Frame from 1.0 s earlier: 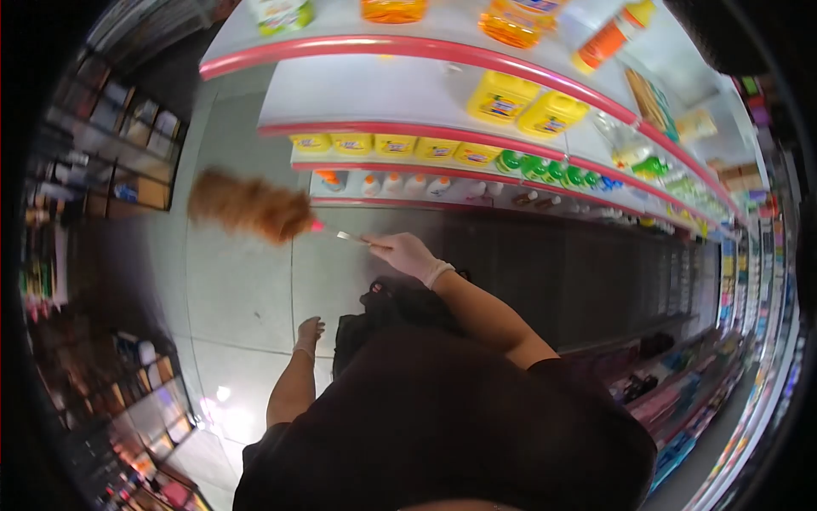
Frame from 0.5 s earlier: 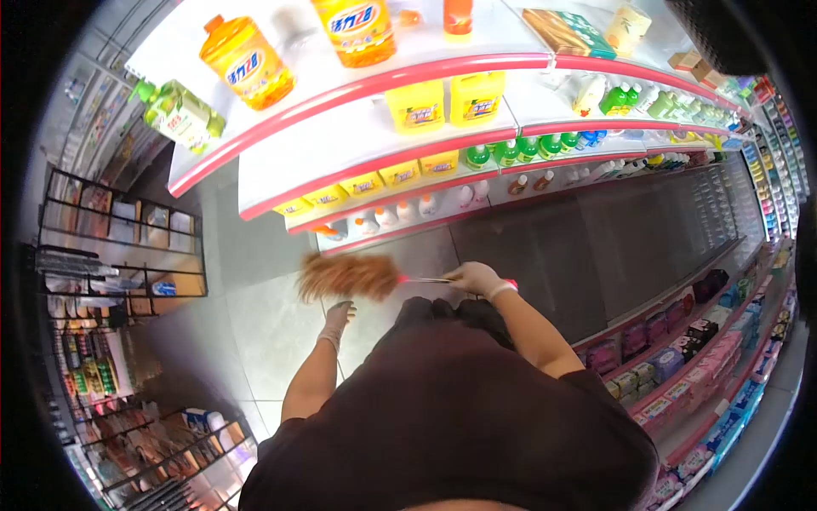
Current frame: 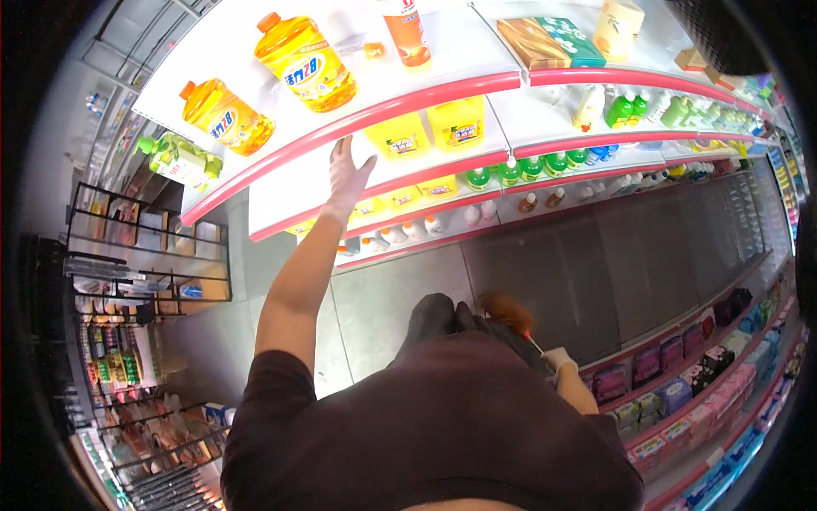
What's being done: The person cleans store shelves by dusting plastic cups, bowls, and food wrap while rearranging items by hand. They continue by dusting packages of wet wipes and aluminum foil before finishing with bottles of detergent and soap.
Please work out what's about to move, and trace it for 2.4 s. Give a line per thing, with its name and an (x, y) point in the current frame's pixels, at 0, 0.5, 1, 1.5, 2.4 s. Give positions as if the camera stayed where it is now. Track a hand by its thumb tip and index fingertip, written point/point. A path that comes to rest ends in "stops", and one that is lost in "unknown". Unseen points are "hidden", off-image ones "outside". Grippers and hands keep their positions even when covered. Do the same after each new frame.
brown feather duster with pink handle: (514, 319) (518, 299) (466, 301) (369, 351) (405, 369)
left hand: (374, 160)/(352, 141) (377, 118)/(367, 109) (417, 290)/(414, 289) (384, 357)/(386, 355) (415, 368)/(419, 363)
right hand: (540, 356)/(542, 361) (545, 340)/(543, 343) (492, 321)/(501, 321) (411, 300)/(416, 299) (440, 191)/(432, 165)

